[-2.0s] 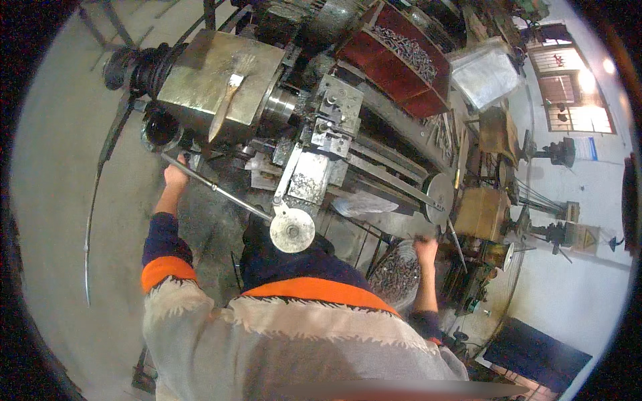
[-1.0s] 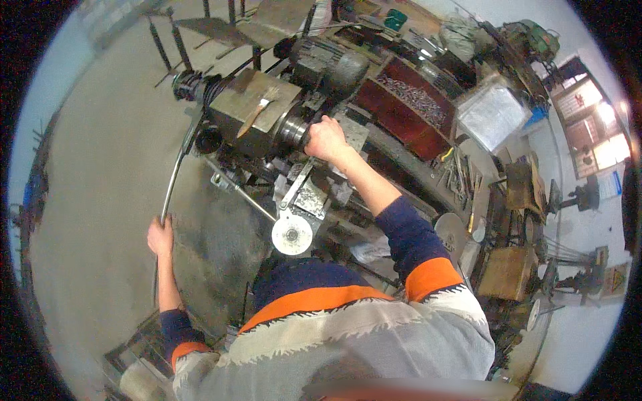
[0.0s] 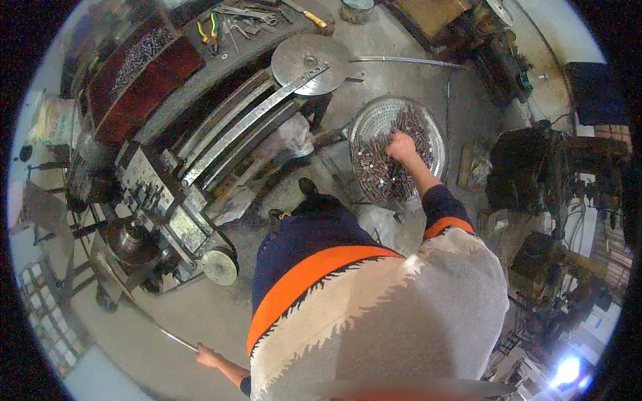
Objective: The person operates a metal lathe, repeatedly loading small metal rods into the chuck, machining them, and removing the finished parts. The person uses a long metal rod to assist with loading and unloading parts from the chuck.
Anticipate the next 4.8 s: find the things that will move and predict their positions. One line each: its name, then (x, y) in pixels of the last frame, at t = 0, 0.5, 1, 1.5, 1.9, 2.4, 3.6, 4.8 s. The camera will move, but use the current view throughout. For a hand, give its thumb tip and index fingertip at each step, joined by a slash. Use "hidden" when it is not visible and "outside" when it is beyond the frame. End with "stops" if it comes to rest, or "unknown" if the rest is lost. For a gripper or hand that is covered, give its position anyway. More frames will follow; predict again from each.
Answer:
long steel chuck clamping lever: (160, 327) (164, 330) (168, 336) (181, 386) (181, 386) (176, 387) (163, 364) (168, 374)
steel feed lever with large gray disc: (406, 59) (406, 59) (406, 59) (406, 59) (406, 59) hidden hidden (404, 76)
small metal rod part: hidden hidden (351, 140) (209, 267) (199, 282) (152, 246) (150, 241) (146, 235)
left hand: (200, 344)/(203, 348) (203, 344)/(206, 347) (200, 346)/(190, 348) (197, 300)/(202, 299) (188, 318)/(192, 314) (190, 376)/(186, 373) (178, 372)/(174, 371) (171, 314)/(174, 311)
right hand: (389, 148)/(391, 140) (387, 144)/(389, 139) (356, 151)/(351, 136) (227, 305)/(204, 308) (204, 313)/(193, 317) (156, 272)/(150, 267) (146, 274)/(141, 268) (392, 94)/(395, 76)

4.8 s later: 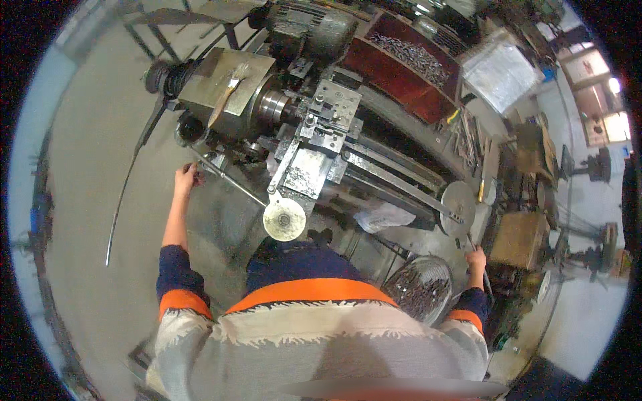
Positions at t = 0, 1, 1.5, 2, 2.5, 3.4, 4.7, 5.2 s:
steel feed lever with small brass-colored disc: (227, 177) (223, 182) (220, 204) (223, 223) (215, 225) (219, 234) stops
steel feed lever with large gray disc: (473, 251) (452, 254) (467, 249) (453, 254) (463, 251) (485, 254) stops
lathe carriage with tool block: (329, 118) (321, 116) (319, 122) (316, 129) (311, 129) (322, 134) stops
left hand: (196, 163)/(196, 164) (210, 161)/(209, 160) (199, 192)/(201, 197) (194, 219)/(198, 218) (190, 221)/(192, 224) (213, 171)/(213, 171) (199, 167)/(196, 162) (98, 202)/(97, 201)
right hand: (467, 253)/(476, 247) (450, 261)/(454, 263) (466, 254)/(468, 257) (452, 262)/(453, 266) (463, 256)/(466, 259) (548, 224)/(557, 216) (534, 180)/(547, 160) (383, 52)/(361, 7)

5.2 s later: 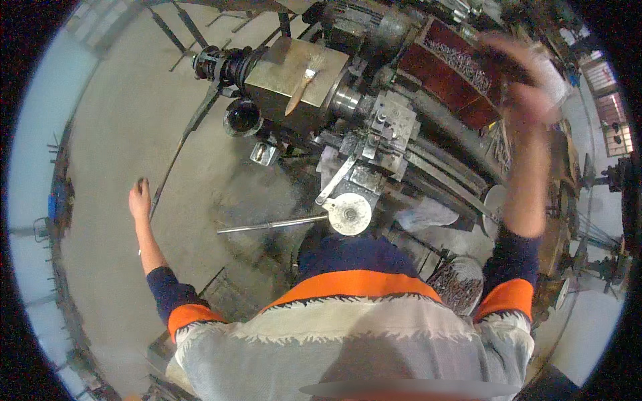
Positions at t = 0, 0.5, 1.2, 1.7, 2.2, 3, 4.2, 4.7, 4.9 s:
long steel chuck clamping lever: (172, 165) (199, 184) (210, 200) (210, 200) (210, 200) (205, 187) (175, 157) stops
small metal rod part: (365, 108) (363, 107) (348, 158) (367, 158) hidden hidden hidden hidden hidden
small metal rod part: hidden hidden hidden hidden (354, 161) (359, 116) (362, 106) stops
left hand: (144, 179)/(142, 179) (183, 227)/(188, 236) (335, 180)/(344, 187) (376, 165)/(383, 171) (359, 166)/(354, 172) (206, 219)/(200, 222) (261, 149)/(255, 143) (242, 164)/(240, 157) (223, 196)/(218, 192)
right hand: (504, 82)/(490, 41) (373, 121)/(375, 116) (390, 200)/(376, 190) (393, 198)/(386, 182) (367, 192)/(367, 180) (359, 127)/(357, 120) (431, 154)/(434, 145) (496, 221)/(501, 217) (506, 238)/(514, 233)

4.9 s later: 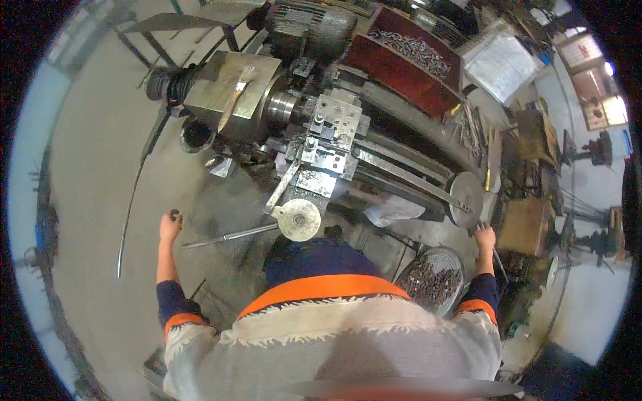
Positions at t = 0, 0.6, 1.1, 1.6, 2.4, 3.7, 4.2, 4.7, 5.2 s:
steel feed lever with small brass-colored disc: (227, 237) (231, 231) (225, 218) (221, 219) (223, 218) (237, 190) (239, 187) (236, 178) (236, 178)
steel feed lever with large gray disc: (488, 241) (474, 247) (465, 252) (462, 253) (464, 251) (468, 252) (497, 242) (494, 248) (494, 248)
lathe carriage with tool block: (332, 132) (332, 130) (325, 125) (330, 124) (331, 125) (334, 120) (338, 118) (337, 113) (337, 113)
left hand: (181, 216)/(177, 212) (198, 232)/(202, 235) (191, 211)/(193, 214) (189, 212)/(190, 217) (203, 212)/(205, 211) (222, 166)/(224, 169) (236, 169)/(233, 172) (205, 168)/(199, 166) (226, 161)/(221, 159)
right hand: (477, 229)/(485, 223) (475, 249)/(480, 247) (463, 253)/(466, 252) (462, 255)/(465, 257) (468, 253)/(470, 257) (467, 254)/(471, 257) (492, 234)/(497, 232) (439, 263)/(446, 258) (420, 256)/(424, 254)

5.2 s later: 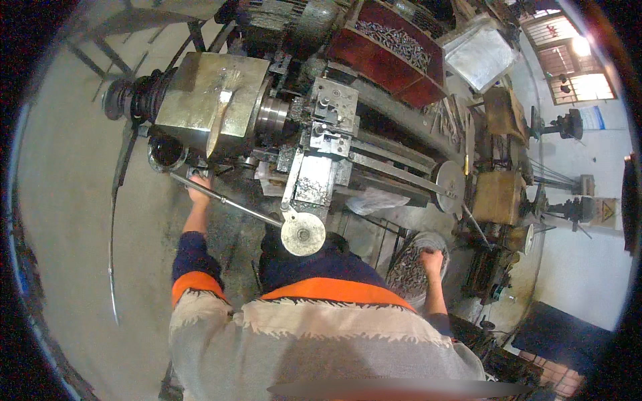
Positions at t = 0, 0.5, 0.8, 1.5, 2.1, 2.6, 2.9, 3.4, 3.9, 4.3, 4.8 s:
long steel chuck clamping lever: (113, 211) (113, 211) (113, 228) (156, 244) (219, 283) stops
steel feed lever with small brass-colored disc: (224, 199) (224, 199) (224, 199) (224, 199) (224, 199) (224, 199) (224, 199) (224, 199) (224, 199) (238, 172) (232, 182)
small metal rod part: (293, 117) (293, 117) (287, 126) (351, 177) (391, 199) (390, 204) (385, 206) (402, 183) (391, 165) hidden hidden
left hand: (203, 179)/(197, 178) (164, 200)/(159, 196) (108, 267)/(107, 269) (206, 281)/(192, 273) (430, 222)/(430, 210) (419, 224)/(418, 217) (415, 228)/(415, 216) (404, 227)/(402, 216) (342, 208)/(337, 197) (304, 186)/(294, 178) (299, 197)/(290, 185)
right hand: (424, 252)/(426, 249) (344, 155)/(339, 136) (300, 154)/(299, 145) (397, 236)/(384, 214) (434, 246)/(429, 225) (429, 245)/(431, 232) (420, 251)/(425, 236) (441, 224)/(441, 210) (417, 199)/(421, 179) (422, 244)/(424, 237) (435, 246)/(436, 249)

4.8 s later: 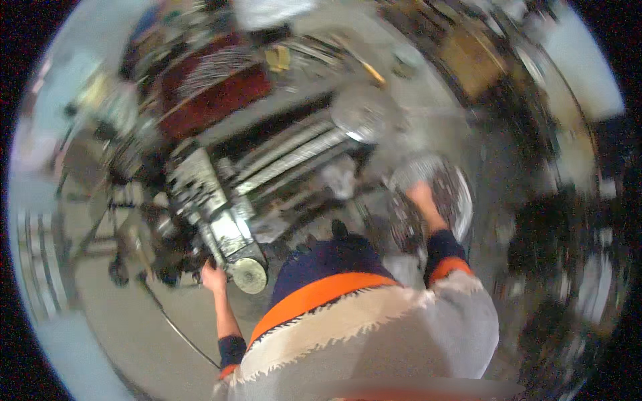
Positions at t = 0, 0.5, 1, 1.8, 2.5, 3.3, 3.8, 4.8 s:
long steel chuck clamping lever: (169, 321) (169, 321) (169, 321) (169, 321) (169, 321) (178, 353) (160, 339) (158, 337)
steel feed lever with small brass-colored disc: (206, 273) (219, 291) (212, 293) stops
small metal rod part: hidden hidden (267, 229) (264, 244) (207, 198) (219, 191) (216, 192) (199, 207)
left hand: (218, 266)/(209, 262) (214, 284)/(210, 282) (225, 296)/(222, 292) (224, 310)/(231, 306) (192, 369)/(190, 370) (185, 368)/(183, 368) (165, 358)/(162, 356) (200, 288)/(198, 287)
right hand: (406, 190)/(411, 190) (403, 203)/(403, 197) (258, 295)/(240, 289) (246, 312)/(236, 310) (188, 260)/(183, 255) (181, 260)/(177, 255) (176, 262)/(169, 256) (310, 211)/(303, 199)

